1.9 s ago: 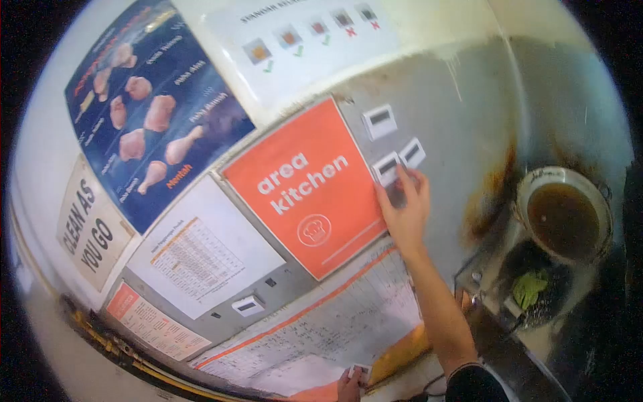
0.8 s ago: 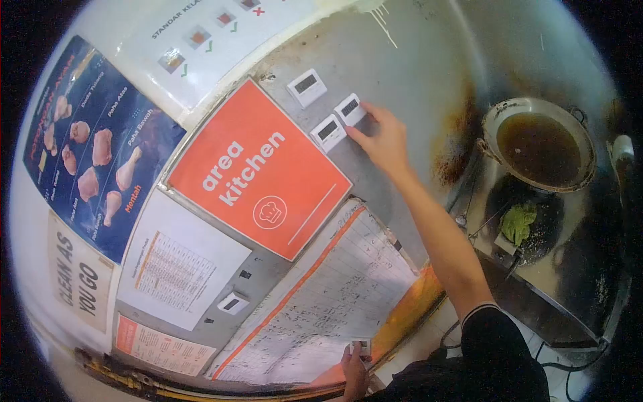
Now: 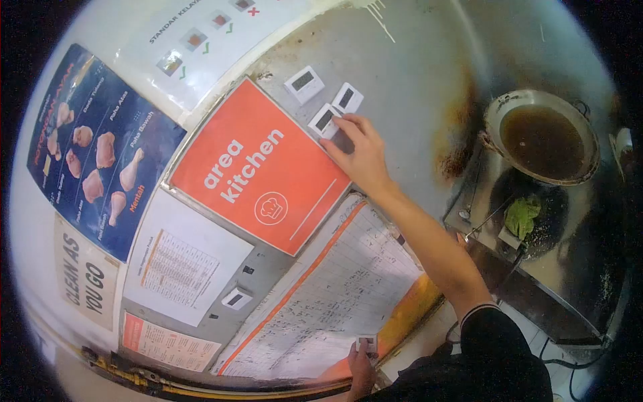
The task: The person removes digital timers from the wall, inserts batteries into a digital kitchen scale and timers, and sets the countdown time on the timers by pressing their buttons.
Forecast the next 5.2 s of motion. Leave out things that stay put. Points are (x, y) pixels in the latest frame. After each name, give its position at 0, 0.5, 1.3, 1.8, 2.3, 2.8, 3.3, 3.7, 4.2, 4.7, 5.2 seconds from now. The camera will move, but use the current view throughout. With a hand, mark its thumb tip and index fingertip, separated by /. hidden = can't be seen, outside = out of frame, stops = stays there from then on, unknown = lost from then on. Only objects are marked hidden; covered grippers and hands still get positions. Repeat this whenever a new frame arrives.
white digital timer: (367, 344) (367, 342) (334, 322) (410, 365) hidden hidden hidden hidden hidden hidden hidden
left hand: (364, 340)/(368, 339) (363, 339)/(367, 337) (325, 324)/(335, 315) (414, 319)/(441, 341) unknown
right hand: (327, 145)/(336, 121) (331, 165)/(337, 160) (338, 322)/(339, 314) outside/(472, 395) unknown

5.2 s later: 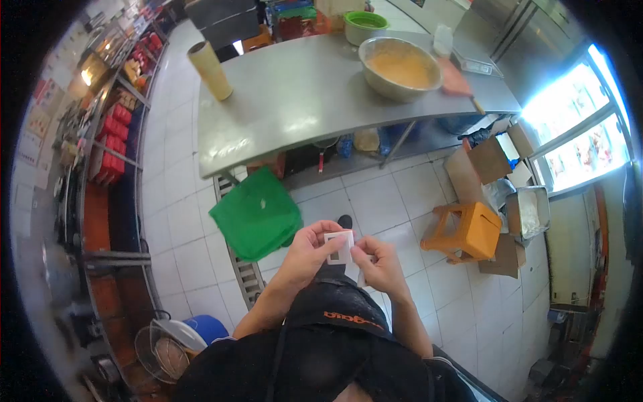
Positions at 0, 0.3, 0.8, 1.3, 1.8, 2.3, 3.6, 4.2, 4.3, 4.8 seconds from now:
white digital timer: (364, 269) (382, 167) (346, 107) (346, 105) (346, 105) (346, 105) (346, 105) (346, 105) (343, 105) (347, 95)
white digital timer: (339, 246) (354, 146) (348, 110) (362, 86) (359, 74) (398, 73) (334, 106) (318, 97) stops
large steel bowl of orange flour: (400, 68) (400, 68) (400, 68) (400, 68) (418, 69) (495, 75) (501, 87) stops
left hand: (340, 238)/(339, 230) (350, 136)/(351, 135) (349, 107)/(341, 106) (358, 80)/(355, 85) (358, 69)/(356, 72) (397, 67)/(393, 71) (332, 104)/(328, 108) (314, 99)/(312, 100) (327, 103)/(325, 105) (339, 78)/(344, 81)
right hand: (353, 249)/(353, 253) (386, 158)/(382, 160) (352, 106)/(353, 104) (423, 84)/(422, 90) (443, 84)/(441, 85) (507, 93)/(508, 95) (454, 135)/(457, 138) (361, 95)/(358, 86) (344, 95)/(342, 85) (347, 86)/(345, 74)

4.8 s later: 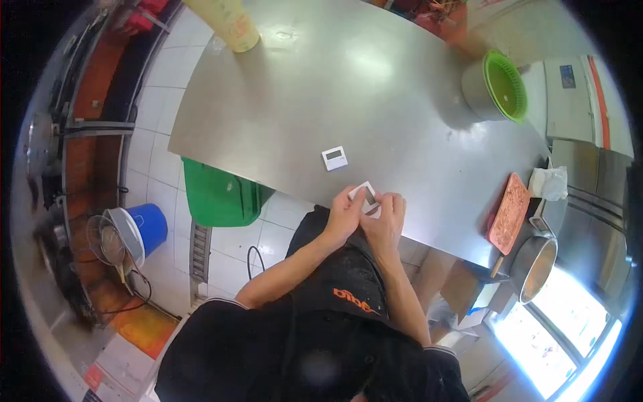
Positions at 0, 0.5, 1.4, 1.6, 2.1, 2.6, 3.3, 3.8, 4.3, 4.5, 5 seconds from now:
white digital timer: (365, 197) (403, 185) hidden hidden hidden hidden (408, 199) stops
white digital timer: (335, 158) (335, 159) (345, 220) (360, 228) (358, 248) (352, 253) (456, 312) (365, 267) (439, 232) (436, 251) (425, 261)
left hand: (364, 189)/(371, 190) (335, 166)/(327, 147) (353, 235)/(356, 195) (343, 247)/(355, 200) (345, 270)/(367, 224) (343, 279)/(365, 240) (242, 227)/(355, 211) (271, 237)/(348, 253) (400, 271)/(415, 203) (427, 297)/(457, 238) (434, 297)/(457, 262)
right hand: (364, 208)/(379, 189) (397, 190)/(416, 179) (345, 268)/(356, 249) (357, 269)/(364, 246) (365, 284)/(367, 255) (358, 283)/(362, 258) (402, 307)/(414, 280) (370, 299)/(367, 270) (435, 283)/(428, 257) (436, 289)/(433, 265) (419, 298)/(421, 283)

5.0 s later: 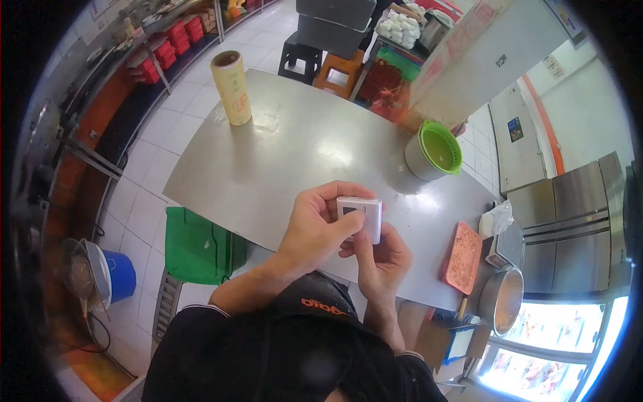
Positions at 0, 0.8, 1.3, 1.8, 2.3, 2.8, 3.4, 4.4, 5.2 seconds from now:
white digital timer: (362, 240) (362, 240) (362, 240) (362, 240) (362, 240) (360, 237) (366, 241) (344, 262) (265, 322)
white digital timer: (360, 218) (342, 232) (339, 240) (342, 241) (324, 234) (297, 226) hidden hidden (301, 226)
left hand: (362, 213)/(370, 194) (336, 230)/(359, 207) (337, 236)/(357, 214) (342, 236)/(358, 216) (329, 225)/(336, 208) (301, 221)/(294, 214) (368, 246)/(369, 207) (345, 273)/(347, 242) (320, 272)/(321, 238)
right hand: (358, 232)/(358, 224) (347, 243)/(344, 234) (342, 252)/(341, 242) (344, 253)/(343, 244) (348, 248)/(343, 243) (353, 241)/(368, 233) (374, 250)/(382, 222) (351, 278)/(361, 246) outside

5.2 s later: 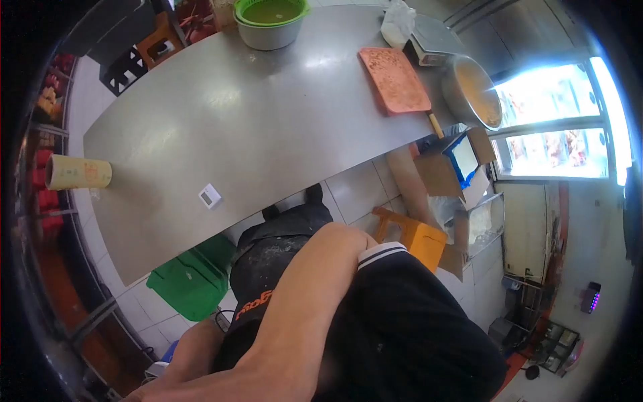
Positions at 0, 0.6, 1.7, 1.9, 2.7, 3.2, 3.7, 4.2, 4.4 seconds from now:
white digital timer: (157, 371) (200, 213) (236, 171) (246, 175) (249, 175) (237, 193) (231, 286) outside outside
left hand: (136, 296)/(114, 264) (187, 219)/(193, 196) (222, 192)/(205, 163) (243, 169)/(215, 153) (245, 169)/(227, 164) (240, 182)/(230, 177) (222, 281)/(222, 264) outside outside

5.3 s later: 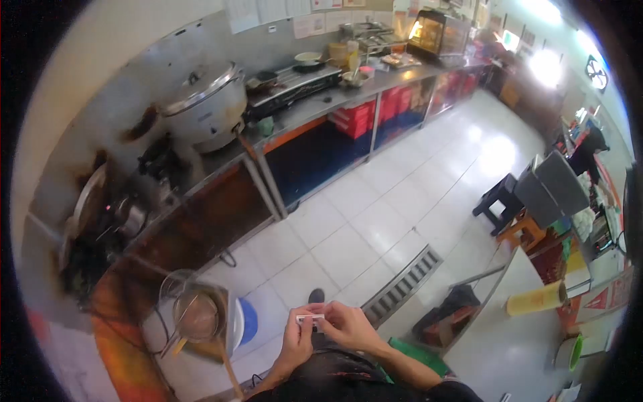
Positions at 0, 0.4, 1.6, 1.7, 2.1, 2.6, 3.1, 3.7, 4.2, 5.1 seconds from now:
white digital timer: (310, 321) (360, 163) (390, 61) (390, 60) (390, 57) stops
left hand: (308, 316)/(313, 312) (360, 157)/(362, 159) (386, 59)/(389, 61) (385, 59)/(388, 60) (385, 56)/(388, 57) (388, 57)/(390, 59) (389, 58)/(392, 60) (389, 58)/(391, 60) (389, 58)/(391, 60) (393, 54)/(393, 56)
right hand: (320, 321)/(323, 315) (363, 166)/(369, 171) (404, 59)/(403, 61) (401, 61)/(400, 60) (386, 61)/(385, 58) (388, 65)/(386, 61) (388, 64)/(385, 60) (388, 62)/(385, 59) (388, 63)/(385, 61) (395, 53)/(395, 55)

